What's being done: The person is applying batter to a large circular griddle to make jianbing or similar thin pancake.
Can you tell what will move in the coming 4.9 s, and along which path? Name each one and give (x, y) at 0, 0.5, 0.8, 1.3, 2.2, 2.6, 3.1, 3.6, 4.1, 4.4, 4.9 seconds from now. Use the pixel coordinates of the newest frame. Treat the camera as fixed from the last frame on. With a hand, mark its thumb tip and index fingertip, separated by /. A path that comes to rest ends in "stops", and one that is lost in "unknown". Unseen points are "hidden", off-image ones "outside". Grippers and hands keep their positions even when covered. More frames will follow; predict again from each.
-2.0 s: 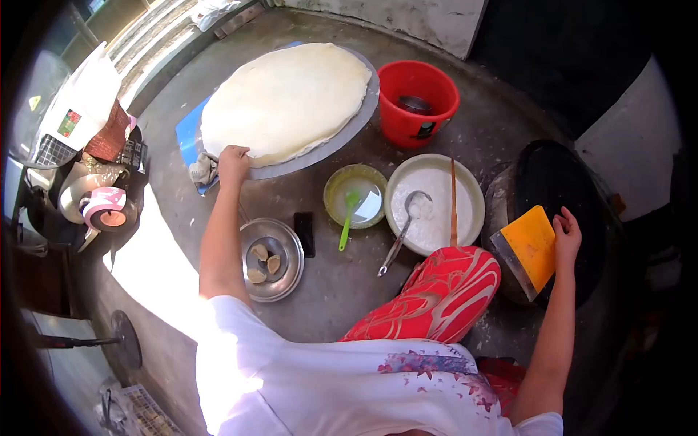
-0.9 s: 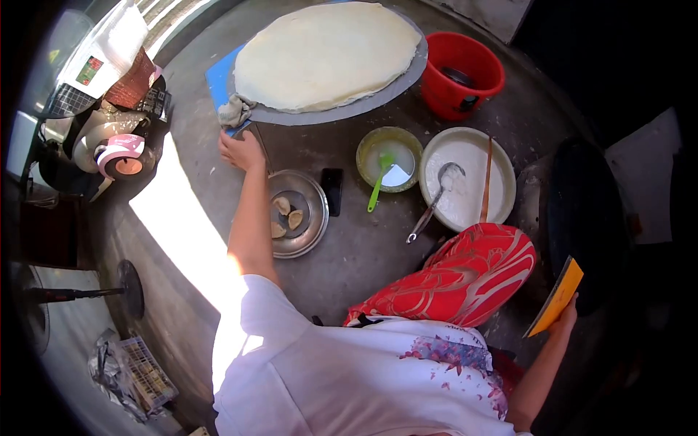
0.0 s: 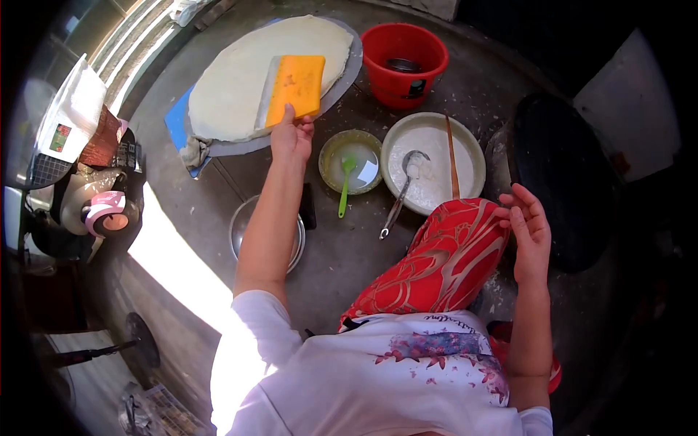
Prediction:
yellow scraper with metal edge: (291, 89) (250, 104) stops
left hand: (286, 102)/(293, 102) (253, 121)/(240, 112) (275, 116)/(283, 98) (272, 124)/(268, 106) (282, 131)/(281, 117) (289, 119)/(279, 106) (296, 116)/(285, 102) (313, 101)/(305, 99) (307, 90)/(306, 91) (315, 94)/(311, 93) (209, 132)/(194, 130)
right hand: (513, 208)/(515, 186) (536, 233)/(526, 228) (533, 237)/(524, 233) (525, 244)/(516, 242) (512, 244)/(505, 242) (512, 245)/(505, 244) (512, 247)/(504, 246) (511, 250)/(505, 248) (510, 253)/(503, 250) (507, 252)/(501, 251) (504, 248)/(498, 249)

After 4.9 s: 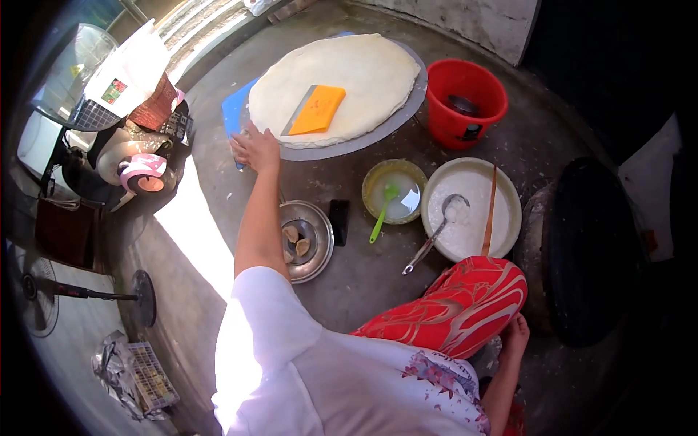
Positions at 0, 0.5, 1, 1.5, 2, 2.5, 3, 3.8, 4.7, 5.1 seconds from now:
grey-white cloth glove: (244, 136) (259, 136) (430, 339) stops
metal ladle: (437, 231) (437, 231) (437, 231) (437, 231) (437, 231) (437, 231) (437, 231) (446, 231) (463, 221) (462, 222)
long wooden spreader: (491, 211) (491, 211) (491, 211) (491, 211) (491, 211) (491, 211) (496, 223) (551, 266) (542, 252) (542, 252)
left hand: (264, 131)/(250, 125) (242, 134)/(241, 129) (389, 325)/(407, 320) (335, 139)/(334, 134) (339, 129)/(339, 129) (342, 129)/(343, 126) (409, 238)/(416, 220) (436, 228)/(441, 235) (443, 233)/(437, 235) (445, 230)/(437, 229)
right hand: (516, 311)/(511, 310) (521, 311)/(516, 308) (522, 316)/(517, 312) (522, 321)/(518, 317) (519, 316)/(513, 313) (505, 295)/(501, 294) (498, 275)/(488, 274) (519, 343)/(516, 340) (518, 327)/(515, 323) (518, 327)/(516, 323)

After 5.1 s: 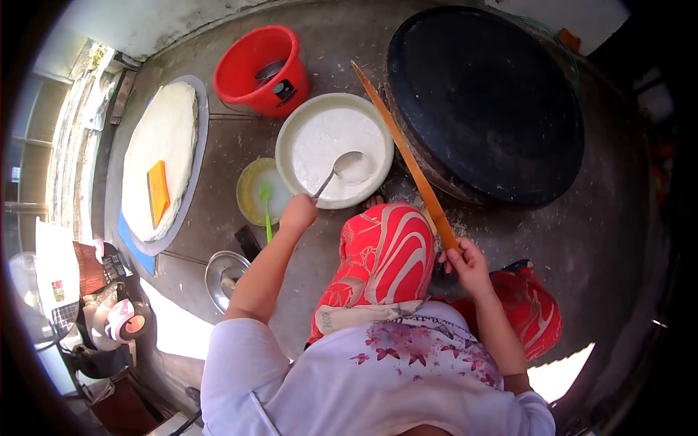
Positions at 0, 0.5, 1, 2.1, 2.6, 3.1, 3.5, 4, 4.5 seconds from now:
metal ladle: (328, 180) (334, 174) (330, 189) (339, 195) (287, 187) (324, 203) (290, 183) (374, 53) (404, 85)
long wooden spreader: (410, 159) (409, 158) (406, 158) (418, 151) (417, 154) (432, 179) (430, 162) (494, 128) (468, 94)
left hand: (314, 202)/(309, 205) (329, 192)/(324, 197) (324, 195)/(329, 203) (331, 200)/(339, 208) (273, 210)/(287, 217) (318, 208)/(328, 216) (277, 202)/(293, 209) (371, 74)/(387, 75) (408, 97)/(412, 98)
right hand: (450, 249)/(445, 245) (448, 251)/(443, 245) (448, 252)/(443, 244) (452, 244)/(448, 238) (468, 244)/(465, 237) (469, 259)/(468, 252) (472, 241)/(472, 229) (509, 214)/(515, 191) (495, 160)/(494, 135)

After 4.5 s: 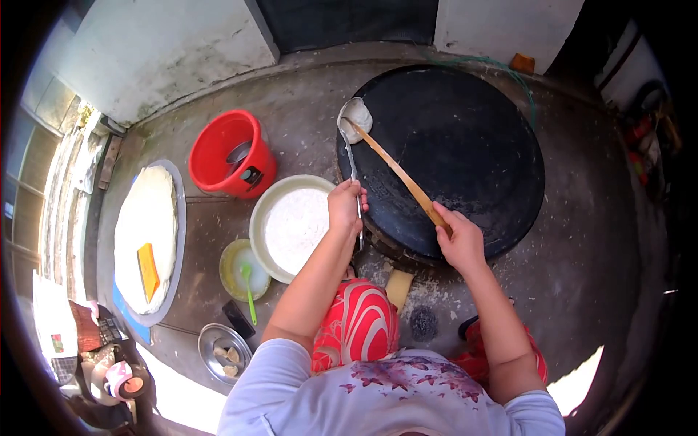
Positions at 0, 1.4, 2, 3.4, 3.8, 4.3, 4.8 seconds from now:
metal ladle: (352, 169) (320, 158) (306, 253) (313, 252) stops
long wooden spreader: (404, 178) (396, 155) (395, 156) (429, 120) (463, 103) (472, 130) (475, 132)
left hand: (357, 181)/(361, 181) (310, 170)/(332, 165) (303, 261)/(314, 255) (310, 261)/(319, 256) stops
right hand: (442, 229)/(438, 206) (438, 205)/(428, 183) (432, 199)/(425, 178) (453, 168)/(451, 146) (475, 145)/(479, 123) (472, 168)/(483, 148) (476, 169)/(485, 144)

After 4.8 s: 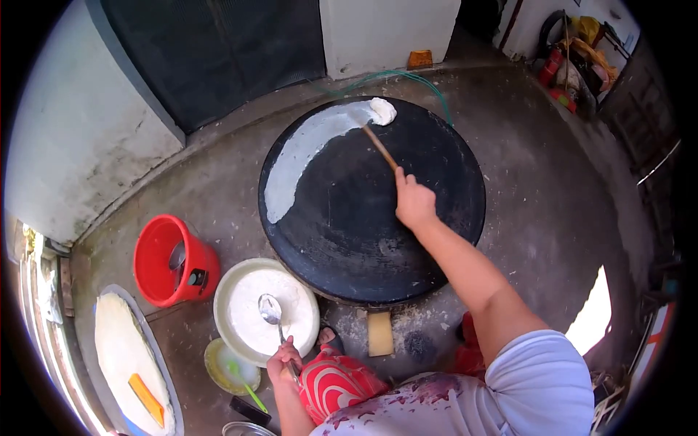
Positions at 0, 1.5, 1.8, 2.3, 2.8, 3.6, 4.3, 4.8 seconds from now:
metal ladle: (281, 336) (273, 345) (263, 350) (262, 354) (262, 351) (262, 352) (257, 356) (253, 358)
long wooden spreader: (390, 161) (438, 154) (421, 165) (414, 162) (383, 186) (374, 207) (365, 234) (377, 304)
left hand: (282, 346)/(289, 338) (272, 355)/(283, 345) (265, 359)/(274, 349) (260, 363)/(273, 353) stops
right hand: (405, 198)/(404, 169) (455, 172)/(449, 166) (442, 182)/(438, 175) (426, 187)/(423, 180) (406, 203)/(401, 194) (414, 224)/(408, 216) (409, 248)/(401, 237) (413, 341)/(408, 318)

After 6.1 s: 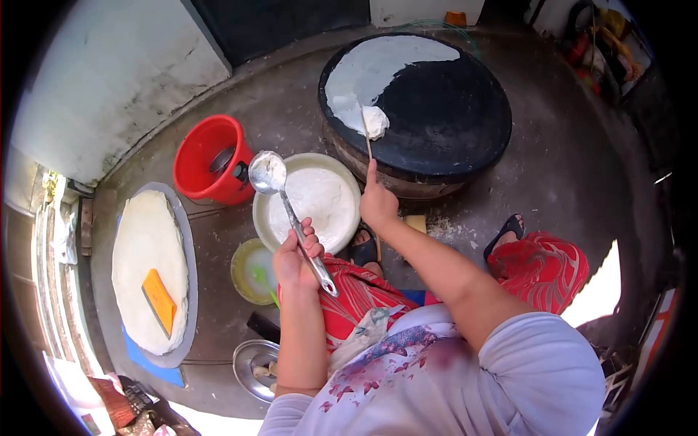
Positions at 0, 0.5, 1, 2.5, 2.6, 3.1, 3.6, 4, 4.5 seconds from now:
metal ladle: (293, 220) (294, 220) (300, 220) (320, 207) (324, 206) (337, 198) (348, 184) (351, 172) (351, 172)
long wooden spreader: (370, 156) (410, 181) (407, 192) (475, 174) (486, 171) (507, 151) (518, 118) (509, 97) (497, 80)
left hand: (290, 230)/(306, 219) (292, 227)/(308, 217) (294, 225)/(311, 216) (314, 212)/(331, 206) (318, 211)/(335, 204) (331, 203)/(347, 195) (342, 189)/(357, 183) (347, 181)/(362, 175) (346, 181)/(361, 176)
right hand: (369, 194)/(378, 162) (403, 223)/(417, 187) (415, 231)/(420, 195) (492, 206)/(490, 187) (503, 207)/(499, 190) (529, 186)/(525, 170) (535, 139)/(529, 124) (524, 114)/(517, 102) (511, 96)/(501, 81)

